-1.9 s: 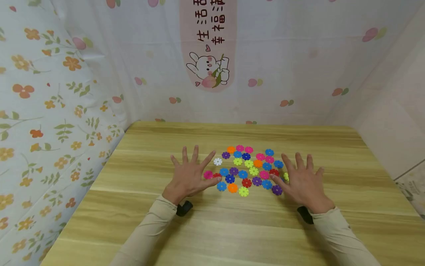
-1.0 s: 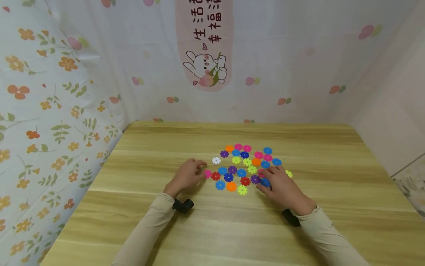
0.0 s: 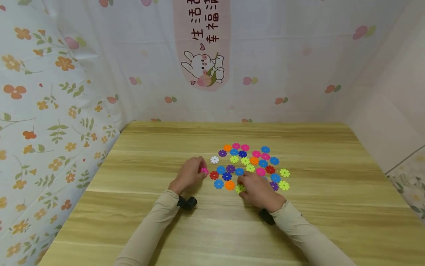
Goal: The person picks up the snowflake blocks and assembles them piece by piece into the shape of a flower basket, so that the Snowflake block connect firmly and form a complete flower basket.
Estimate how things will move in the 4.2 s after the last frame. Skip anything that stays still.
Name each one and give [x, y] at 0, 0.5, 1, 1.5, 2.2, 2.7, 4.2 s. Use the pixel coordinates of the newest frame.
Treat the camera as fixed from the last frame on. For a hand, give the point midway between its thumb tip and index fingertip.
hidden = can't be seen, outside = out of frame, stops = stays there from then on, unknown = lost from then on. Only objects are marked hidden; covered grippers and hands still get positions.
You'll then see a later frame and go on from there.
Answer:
pink snowflake block: [204, 171] [205, 170] [214, 172] [222, 169] [225, 170] stops
yellow snowflake block: [240, 188] [240, 189] [234, 180] [233, 167] [233, 167] [231, 169] [224, 164]
left hand: [208, 172] [208, 169] [217, 171] [225, 167] [229, 166] [229, 168] [227, 163]
right hand: [241, 192] [243, 189] [237, 180] [236, 166] [235, 166] [234, 168] [242, 176]

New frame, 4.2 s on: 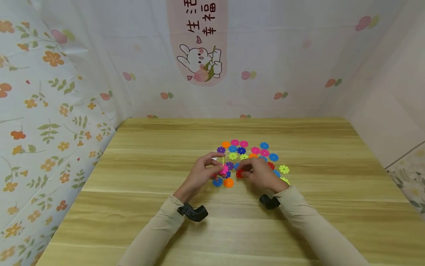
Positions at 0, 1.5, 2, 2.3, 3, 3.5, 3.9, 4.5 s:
pink snowflake block: [224, 170] [228, 174] [225, 168] [227, 171] [228, 171] [230, 170] [231, 172] [232, 176]
red snowflake block: [240, 174] [233, 168] [225, 159] [228, 162] [230, 163] [231, 163] [232, 164] [233, 168]
purple snowflake block: hidden hidden [253, 174] [253, 174] [250, 174] [238, 166] [236, 166] [237, 171]
left hand: [226, 161] [231, 165] [227, 162] [230, 164] [230, 164] [231, 163] [232, 164] [236, 167]
right hand: [241, 174] [234, 166] [253, 173] [253, 175] [249, 176] [241, 165] [238, 165] [239, 169]

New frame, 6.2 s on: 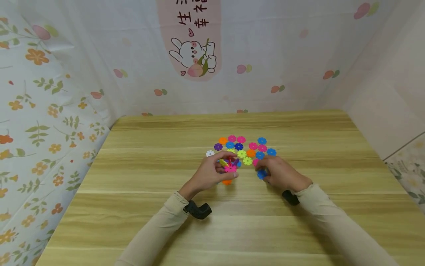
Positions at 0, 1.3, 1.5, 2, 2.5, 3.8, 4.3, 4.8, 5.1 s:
pink snowflake block: [230, 169] [233, 170] [233, 170] [235, 169] [234, 170] [235, 173] [234, 174] [237, 173] [239, 172]
yellow snowflake block: [223, 163] [224, 166] [224, 165] [225, 165] [225, 167] [225, 173] [226, 174] [228, 174] [229, 174]
red snowflake block: [229, 161] [229, 162] [229, 162] [230, 161] [229, 162] [226, 168] [225, 169] [227, 168] [229, 168]
blue snowflake block: [262, 174] [241, 167] stops
purple snowflake block: hidden hidden hidden hidden hidden [272, 179] [272, 176] [256, 176] [249, 168]
right hand: [262, 176] [244, 166] [244, 166] [243, 165] [242, 165] [275, 180] [272, 180] [258, 174] [253, 168]

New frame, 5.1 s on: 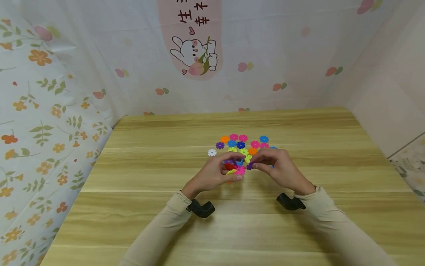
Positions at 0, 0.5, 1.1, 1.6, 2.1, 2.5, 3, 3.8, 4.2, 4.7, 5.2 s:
pink snowflake block: [240, 171] [240, 171] [240, 172] [241, 176] [231, 171] [230, 170] [232, 170] [236, 172] stops
yellow snowflake block: [231, 172] [230, 172] [229, 172] [230, 175] [222, 174] [223, 174] [225, 174] [229, 175] stops
red snowflake block: [230, 167] [230, 167] [229, 167] [231, 171] [220, 169] [220, 169] [221, 169] [226, 171] [227, 169] stops
yellow snowflake block: [283, 176] [283, 176] [283, 176] [283, 176] [283, 176] [283, 176] [283, 175] [253, 169] [247, 167] stops
right hand: [254, 166] [249, 167] [250, 166] [249, 170] [267, 168] [286, 176] [284, 176] [255, 168] [249, 167] [247, 167] [246, 166]

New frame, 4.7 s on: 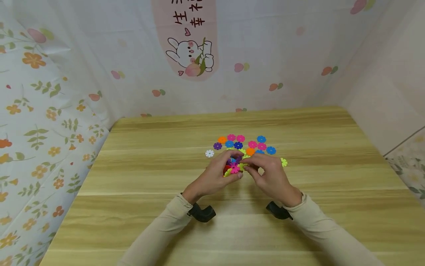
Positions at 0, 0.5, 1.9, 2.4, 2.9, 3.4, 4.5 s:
yellow snowflake block: [242, 167] [241, 166] [233, 176] [234, 174] [233, 172] [236, 172] [238, 172]
yellow snowflake block: [284, 162] [284, 162] [282, 162] [281, 161] [260, 161] [247, 163] [245, 166]
right hand: [244, 167] [243, 166] [282, 163] [281, 163] [263, 164] [251, 168] [249, 168]

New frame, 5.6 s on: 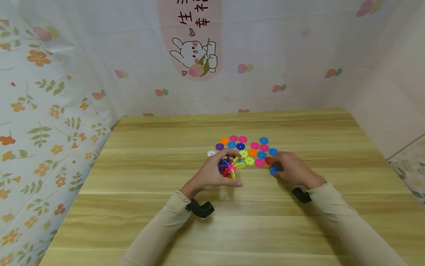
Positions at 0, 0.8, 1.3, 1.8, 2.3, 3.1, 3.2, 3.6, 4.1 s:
pink snowflake block: [230, 168] [234, 164] [236, 164] [232, 167] [222, 166] [224, 164] [225, 164] stops
blue snowflake block: [274, 170] [249, 168] [245, 166] [241, 168] [231, 170] [235, 166] stops
red snowflake block: [269, 160] [269, 160] [269, 160] [269, 160] [270, 161] [269, 168] [264, 167] [249, 160] [246, 162]
left hand: [244, 170] [248, 165] [250, 165] [244, 166] [235, 167] [238, 163] stops
right hand: [274, 172] [251, 169] [246, 169] [245, 171] [271, 164] [271, 168] [266, 167] [252, 161] [249, 161]

